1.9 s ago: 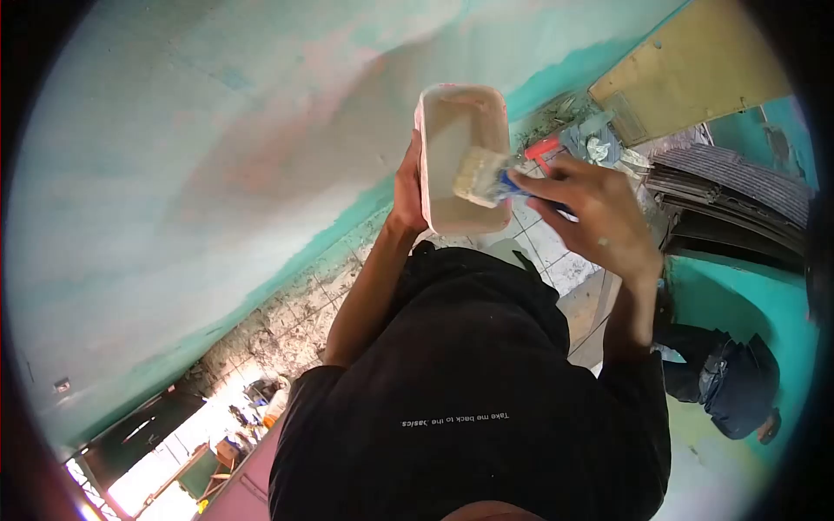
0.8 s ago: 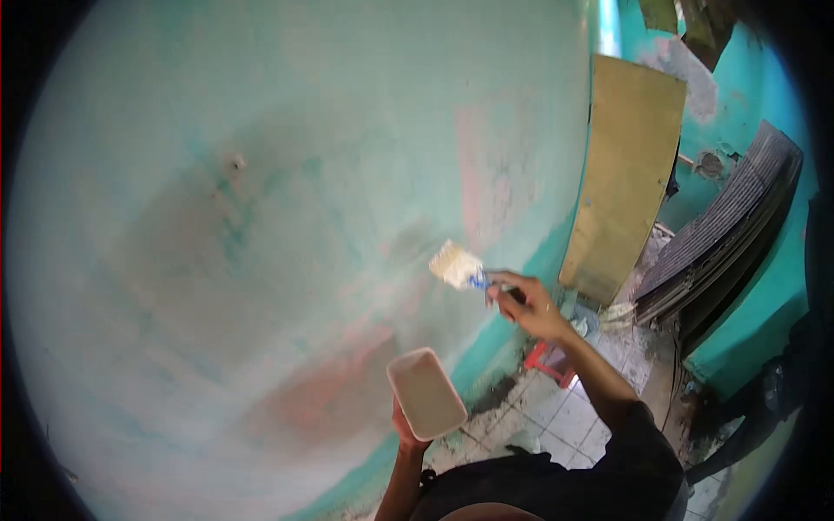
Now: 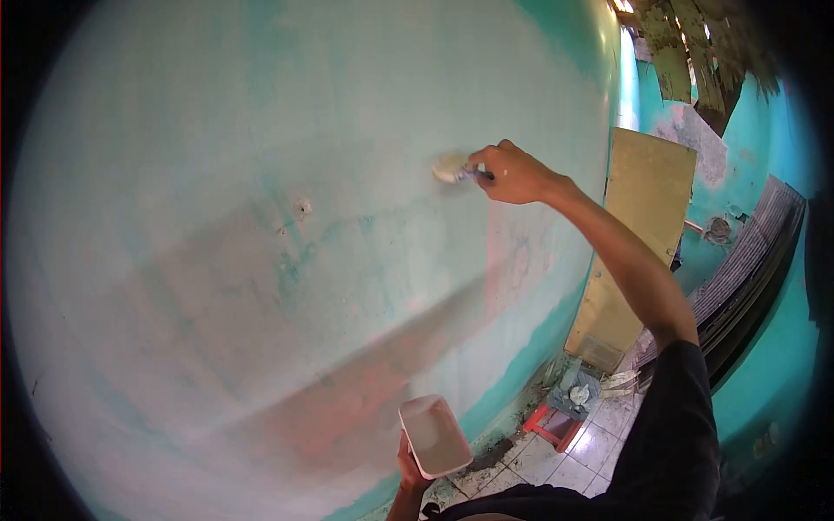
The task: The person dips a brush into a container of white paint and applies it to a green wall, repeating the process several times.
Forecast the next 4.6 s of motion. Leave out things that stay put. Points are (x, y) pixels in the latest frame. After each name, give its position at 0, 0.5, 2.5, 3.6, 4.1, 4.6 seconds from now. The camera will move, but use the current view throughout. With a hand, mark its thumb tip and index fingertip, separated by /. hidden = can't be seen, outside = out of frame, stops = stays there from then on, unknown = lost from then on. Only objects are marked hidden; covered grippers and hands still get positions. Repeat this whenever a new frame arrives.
pink plastic paint container: (435, 436) (445, 419) hidden (441, 445) (488, 427) (560, 442)
paintbrush with blue handle: (465, 171) (458, 100) hidden (466, 293) (552, 391) (579, 445)
left hand: (405, 429)/(429, 418) (411, 411)/(435, 399) unknown
right hand: (482, 174)/(471, 168) (470, 112)/(462, 105) unknown

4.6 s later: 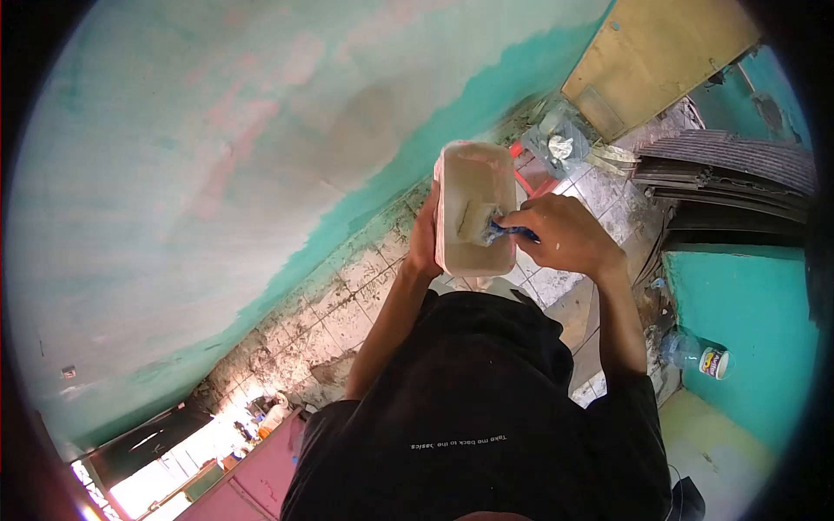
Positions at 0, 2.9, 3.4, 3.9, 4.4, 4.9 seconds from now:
pink plastic paint container: (476, 208) (309, 140) (288, 154) (285, 153) (260, 168) (278, 169)
left hand: (431, 184)/(472, 179) (272, 138)/(298, 117) (257, 143)/(285, 128) (249, 145)/(277, 129) (229, 156)/(256, 137) (247, 160)/(269, 142)

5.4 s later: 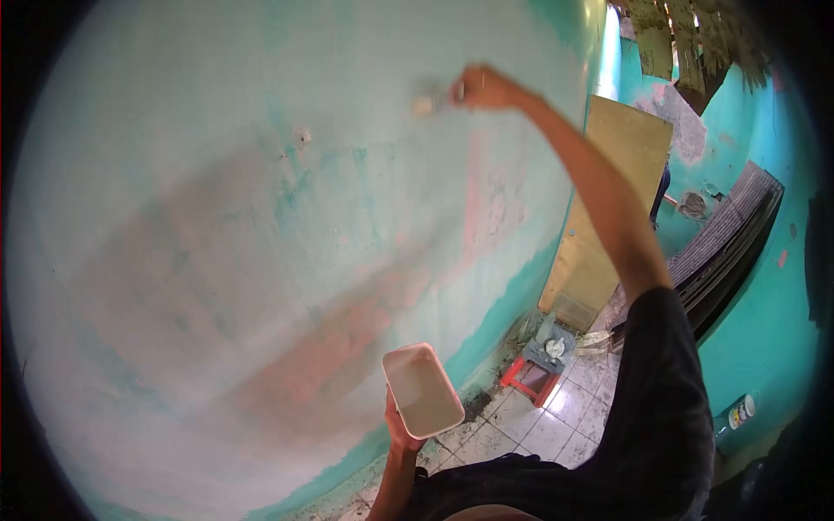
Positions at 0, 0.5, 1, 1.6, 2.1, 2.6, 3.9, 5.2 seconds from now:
pink plastic paint container: (422, 391) (409, 416) (401, 421) (399, 405) (389, 386) (468, 396) (505, 396) (394, 414)
paintbrush with blue handle: (443, 99) (446, 275) (444, 222) (438, 137) (433, 284) (503, 377) (564, 366) hidden
left hand: (389, 386)/(413, 373) (379, 413)/(399, 403) (371, 420)/(389, 410) (367, 397)/(388, 387) (367, 385)/(397, 367) (438, 387)/(463, 379) (501, 400)/(494, 389) (365, 405)/(385, 395)
right hand: (455, 101)/(456, 100) (458, 273)/(451, 265) (454, 49)/(452, 43) (446, 137)/(447, 127) (447, 282)/(442, 272) (522, 376)/(508, 364) (576, 368)/(563, 364) (472, 44)/(467, 33)

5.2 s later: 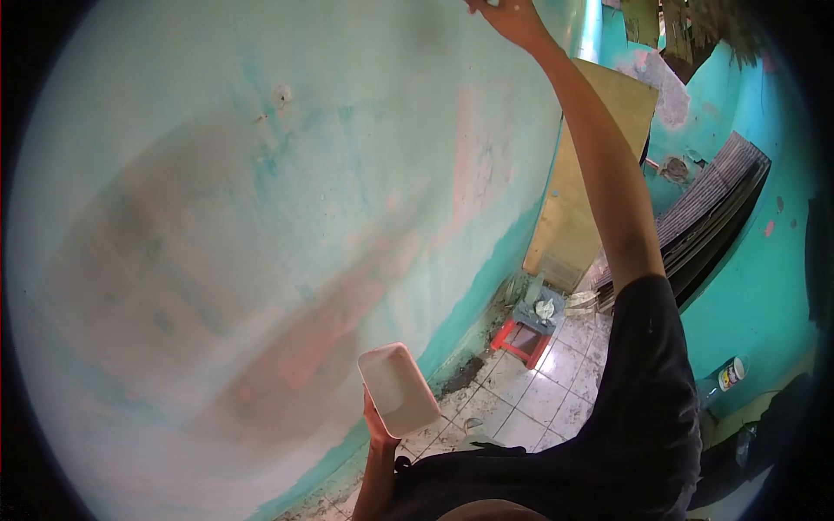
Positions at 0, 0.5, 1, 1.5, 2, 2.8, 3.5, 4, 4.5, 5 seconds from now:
pink plastic paint container: (399, 391) (402, 369) (399, 378) (404, 380) (394, 392) (424, 436) (417, 427) (394, 416) (405, 396) (403, 395)
paintbrush with blue handle: hidden (447, 220) (432, 236) (436, 104) (431, 313) (445, 444) (448, 441) (459, 321) (426, 250) (433, 186)
left hand: (368, 385)/(387, 372) (370, 372)/(393, 354) (368, 376)/(384, 362) (378, 380)/(393, 367) (390, 390)/(406, 374) (387, 428)/(414, 416) (384, 421)/(408, 407) (369, 421)/(384, 399) (393, 403)/(402, 377) (376, 398)/(395, 381)
right hand: outside (455, 220)/(450, 217) (439, 248)/(432, 233) (441, 117)/(439, 104) (444, 328)/(437, 309) (465, 449)/(447, 443) (468, 449)/(451, 430) (474, 332)/(463, 313) (436, 259)/(429, 244) (445, 197)/(437, 185)

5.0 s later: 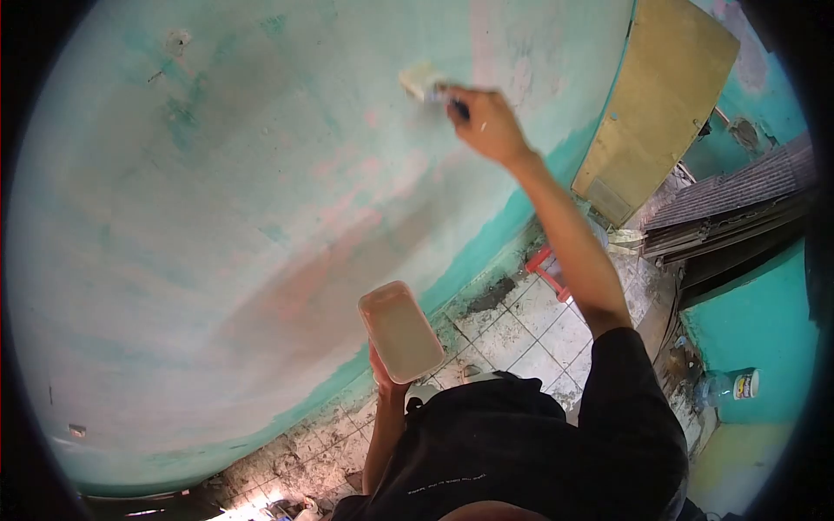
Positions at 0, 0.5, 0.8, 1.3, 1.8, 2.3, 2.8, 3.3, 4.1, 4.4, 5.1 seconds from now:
pink plastic paint container: (401, 332) (383, 323) (374, 326) (391, 321) (392, 312) (391, 297) (385, 306) (408, 333) (408, 341) (414, 336) (417, 402)
paintbrush with blue handle: (438, 94) (442, 58) (450, 197) (441, 146) (434, 44) (462, 229) (450, 204) (451, 169) (454, 243) (472, 242) (444, 425)
left hand: (372, 334)/(396, 315) (355, 319)/(380, 302) (346, 322)/(373, 301) (365, 314)/(396, 298) (360, 306)/(389, 290) (360, 293)/(390, 281) (359, 303)/(393, 281) (381, 338)/(411, 313) (393, 336)/(411, 317) (403, 329)/(423, 308) (375, 398)/(408, 378)
right hand: (455, 108)/(445, 93) (460, 73)/(449, 54) (455, 209)/(451, 196) (448, 164)/(445, 143) (456, 54)/(440, 37) (468, 229)/(460, 222) (455, 218)/(450, 201) (454, 188)/(458, 189) (458, 249)/(463, 256) (481, 249)/(482, 264) (463, 433)/(463, 423)

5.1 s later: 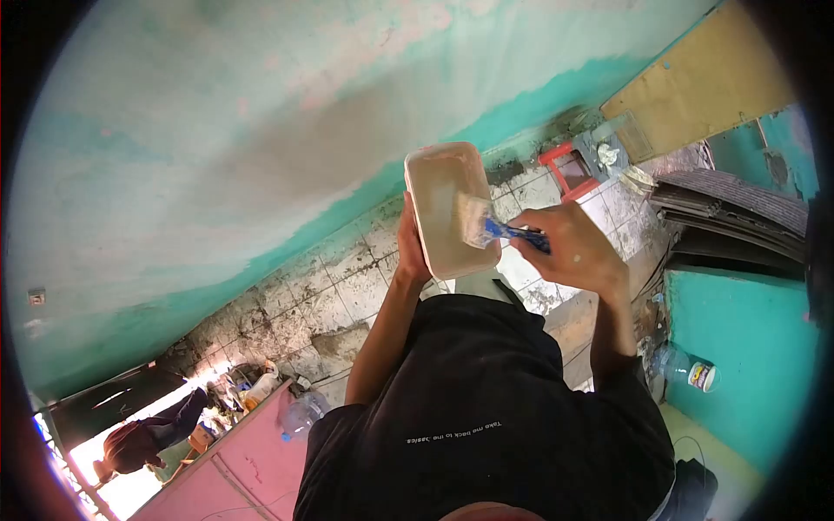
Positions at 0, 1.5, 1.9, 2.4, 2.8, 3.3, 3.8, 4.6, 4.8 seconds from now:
pink plastic paint container: (452, 210) (443, 210) (481, 200) (460, 212) (450, 215) stops
paintbrush with blue handle: (495, 228) (553, 162) (527, 78) (503, 95) (492, 102) (493, 79) (498, 85) (480, 131) (487, 114)
left hand: (406, 194)/(447, 179) (414, 213)/(436, 196) (457, 201)/(478, 182) (447, 205)/(461, 196) (439, 207)/(454, 197) (434, 207)/(451, 197) (437, 197)/(452, 191) (446, 194)/(453, 196) (449, 196)/(457, 198)
right hand: (518, 242)/(518, 231) (560, 167)/(552, 177) (529, 88)/(531, 97) (507, 103)/(509, 108) (492, 110)/(497, 110) (493, 86)/(496, 89) (500, 93)/(501, 99) (484, 135)/(485, 143) (489, 118)/(490, 129)

